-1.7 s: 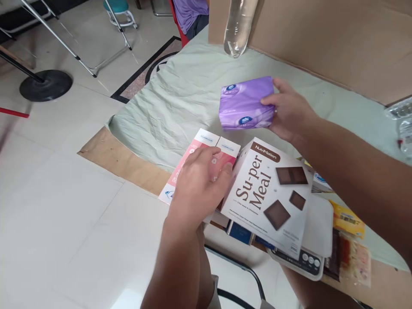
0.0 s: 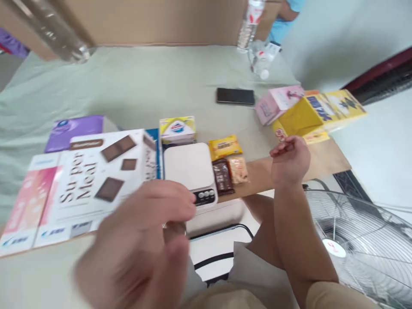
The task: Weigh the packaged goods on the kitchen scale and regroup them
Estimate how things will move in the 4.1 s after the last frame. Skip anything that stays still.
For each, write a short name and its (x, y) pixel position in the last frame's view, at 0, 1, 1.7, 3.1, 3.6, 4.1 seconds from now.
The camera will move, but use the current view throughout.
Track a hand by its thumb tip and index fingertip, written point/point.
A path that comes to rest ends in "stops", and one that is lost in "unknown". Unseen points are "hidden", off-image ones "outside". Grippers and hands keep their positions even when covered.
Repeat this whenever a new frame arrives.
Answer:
yellow COME ON water box: (319, 112) (306, 129) (195, 181) (264, 166) (191, 135) (146, 116)
left hand: (213, 243)/(225, 233) (299, 161)/(282, 123) (214, 236)/(177, 219) (195, 249)/(189, 210) (61, 187)/(85, 170) (89, 188)/(113, 174)
right hand: (297, 135)/(289, 143) (331, 147)/(322, 142) (218, 166)/(222, 161) (257, 164)/(246, 145) unknown

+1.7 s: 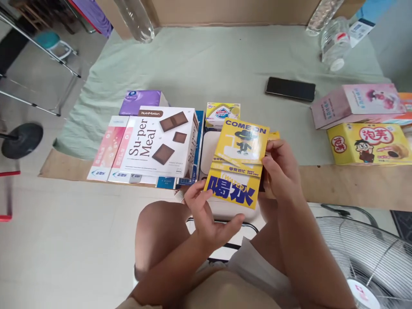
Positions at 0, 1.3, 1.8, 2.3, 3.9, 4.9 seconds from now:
yellow COME ON water box: (237, 163) (314, 168) (235, 119) (193, 94) (186, 88) (186, 88)
yellow cream puff box: (369, 143) (369, 143) (369, 143) (369, 143) (369, 143) (300, 133)
left hand: (244, 218)/(214, 191) (238, 218)/(237, 185) (136, 139)/(150, 130) (150, 146)/(165, 139) (364, 181)/(357, 174) (312, 192)/(293, 143)
right hand: (260, 155)/(263, 152) (307, 164)/(292, 142) unknown

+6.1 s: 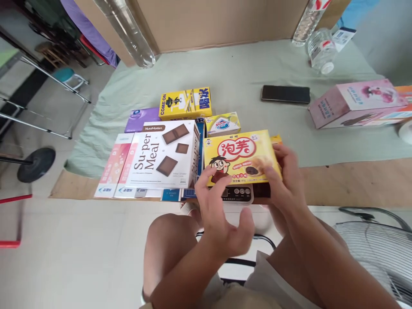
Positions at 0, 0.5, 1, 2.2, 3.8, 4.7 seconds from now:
yellow cream puff box: (241, 158) (266, 137) (125, 89) (127, 123) stops
pink glass cup box: (355, 103) (355, 103) (355, 103) (355, 103) (352, 125) (249, 163)
left hand: (243, 207)/(232, 178) (107, 182)/(104, 157) (70, 146)/(73, 144) (210, 182)/(219, 167) (359, 118)/(338, 120) (245, 214)/(227, 176)
right hand: (262, 166)/(268, 148) (290, 159)/(302, 134) (145, 61)/(128, 40) (369, 135)/(351, 147) (393, 134)/(379, 125) (292, 153)/(263, 139)

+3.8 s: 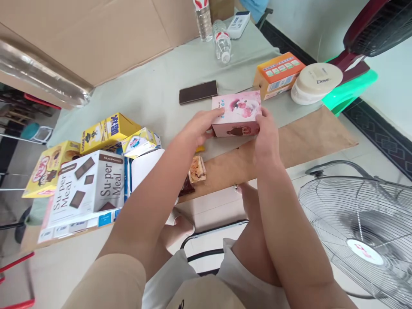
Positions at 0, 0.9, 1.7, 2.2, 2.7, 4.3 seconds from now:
pink glass cup box: (236, 113) (131, 184) (137, 178) (40, 218) outside (35, 228)
left hand: (230, 109)/(225, 113) (125, 231)/(134, 196) (131, 239)/(113, 208) (12, 282)/outside outside outside
right hand: (257, 114)/(254, 107) (138, 172)/(148, 157) (144, 173)/(147, 161) (106, 179)/(84, 182) outside (182, 162)/(187, 165)

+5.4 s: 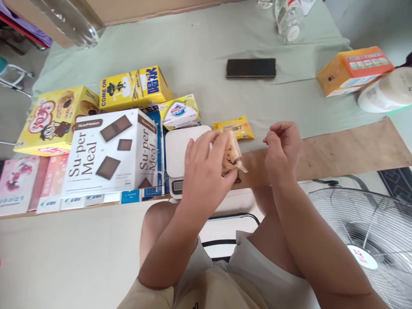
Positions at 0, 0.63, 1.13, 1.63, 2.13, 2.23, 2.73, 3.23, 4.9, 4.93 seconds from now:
clear-wrapped pastry snack: (230, 153) (195, 155) (116, 178) (54, 177) (56, 169) stops
yellow soap packet: (235, 129) (235, 129) (235, 129) (235, 129) (235, 129) (233, 131) (242, 128) (205, 149) (37, 213) (43, 211)
left hand: (226, 164)/(228, 136) (191, 174)/(190, 143) outside outside outside outside (199, 188)/(199, 195) (177, 194)/(177, 199) outside outside
right hand: (267, 135)/(267, 131) (196, 166)/(193, 153) (159, 184)/(140, 159) (39, 196)/(30, 196) (207, 134)/(211, 127) (226, 140)/(228, 127) (241, 141)/(240, 121) (206, 164)/(198, 145) (44, 222)/(18, 216) (49, 220)/(26, 214)

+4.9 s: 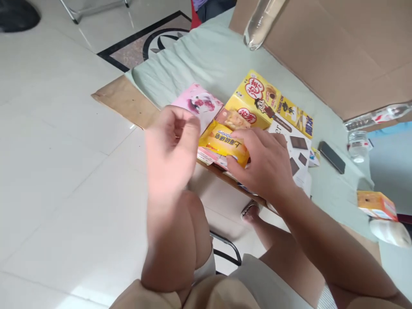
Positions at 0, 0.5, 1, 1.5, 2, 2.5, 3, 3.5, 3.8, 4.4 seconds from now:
yellow soap packet: (225, 143) (236, 141) (236, 141) (236, 141) (236, 141) (236, 141) (236, 141) (236, 141) (236, 141) hidden
dark brown snack bar: hidden hidden (313, 201) (353, 217) (324, 179) (325, 183) (248, 119) (242, 119) (242, 119) hidden
left hand: (190, 117)/(192, 130) (248, 133)/(241, 164) (363, 250)/(336, 230) (367, 252)/(341, 226) (346, 210)/(320, 188) (408, 232)/(405, 215) (229, 119)/(238, 120) (265, 134)/(294, 142) outside (396, 223)/(399, 221)
right hand: (229, 155)/(228, 139) (314, 171)/(311, 159) (307, 213)/(313, 202) (332, 225)/(335, 219) (317, 195)/(317, 186) (315, 198)/(324, 190) (253, 135)/(253, 122) (342, 208)/(339, 201) (373, 205)/(356, 204) (395, 235)/(381, 225)

